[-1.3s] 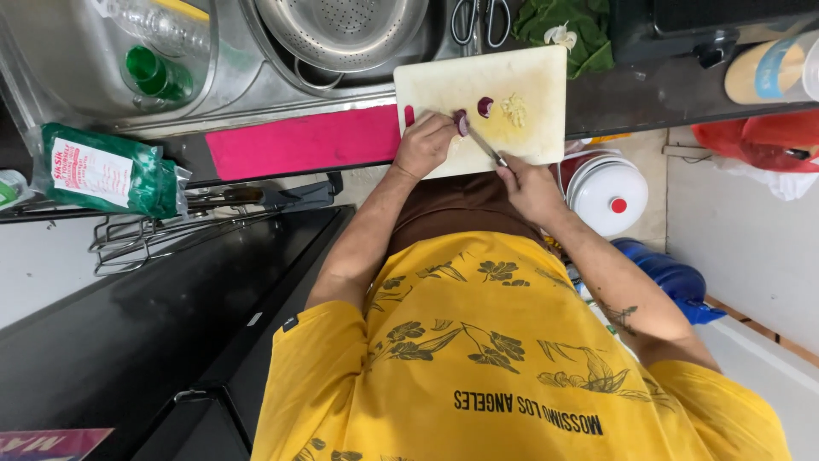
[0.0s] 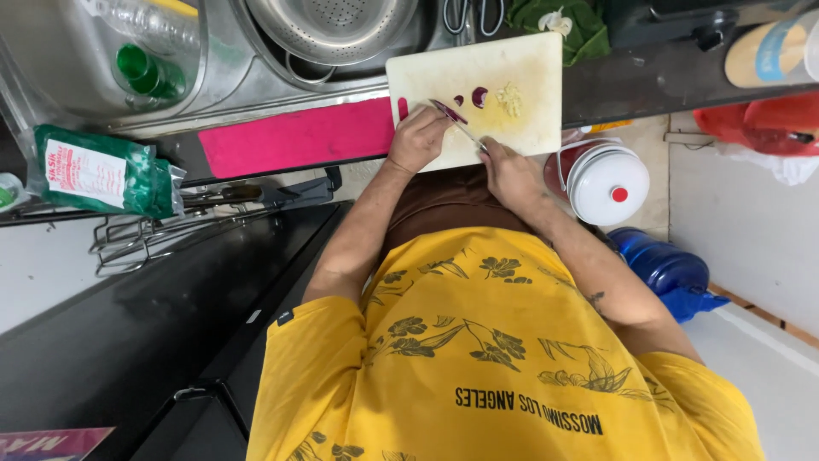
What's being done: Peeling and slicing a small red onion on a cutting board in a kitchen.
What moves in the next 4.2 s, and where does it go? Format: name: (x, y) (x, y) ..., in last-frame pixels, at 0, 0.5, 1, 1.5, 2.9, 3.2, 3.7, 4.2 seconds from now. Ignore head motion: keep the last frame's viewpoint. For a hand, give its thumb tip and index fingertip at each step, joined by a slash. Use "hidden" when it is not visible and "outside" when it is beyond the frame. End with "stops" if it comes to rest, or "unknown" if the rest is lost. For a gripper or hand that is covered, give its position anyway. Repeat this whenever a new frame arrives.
black-handled kitchen knife: (467, 132) (489, 146) (486, 143) (484, 144) (472, 135) (478, 141) (554, 103) (541, 69)
small red onion: (443, 111) (459, 119) (451, 115) (448, 125) (453, 120) (455, 117) (472, 101) (472, 101)
left hand: (446, 118)/(453, 122) (451, 120)/(456, 120) (447, 119)/(443, 121) (450, 125)/(446, 119) (450, 116)/(446, 113) (452, 115)/(447, 112) (450, 102)/(438, 94) (514, 101)/(512, 81)
right hand: (480, 156)/(485, 138) (511, 172)/(513, 163) (509, 168)/(510, 157) (503, 166)/(503, 156) (486, 159)/(487, 146) (497, 162)/(497, 154) (569, 133)/(571, 117) (570, 93)/(566, 74)

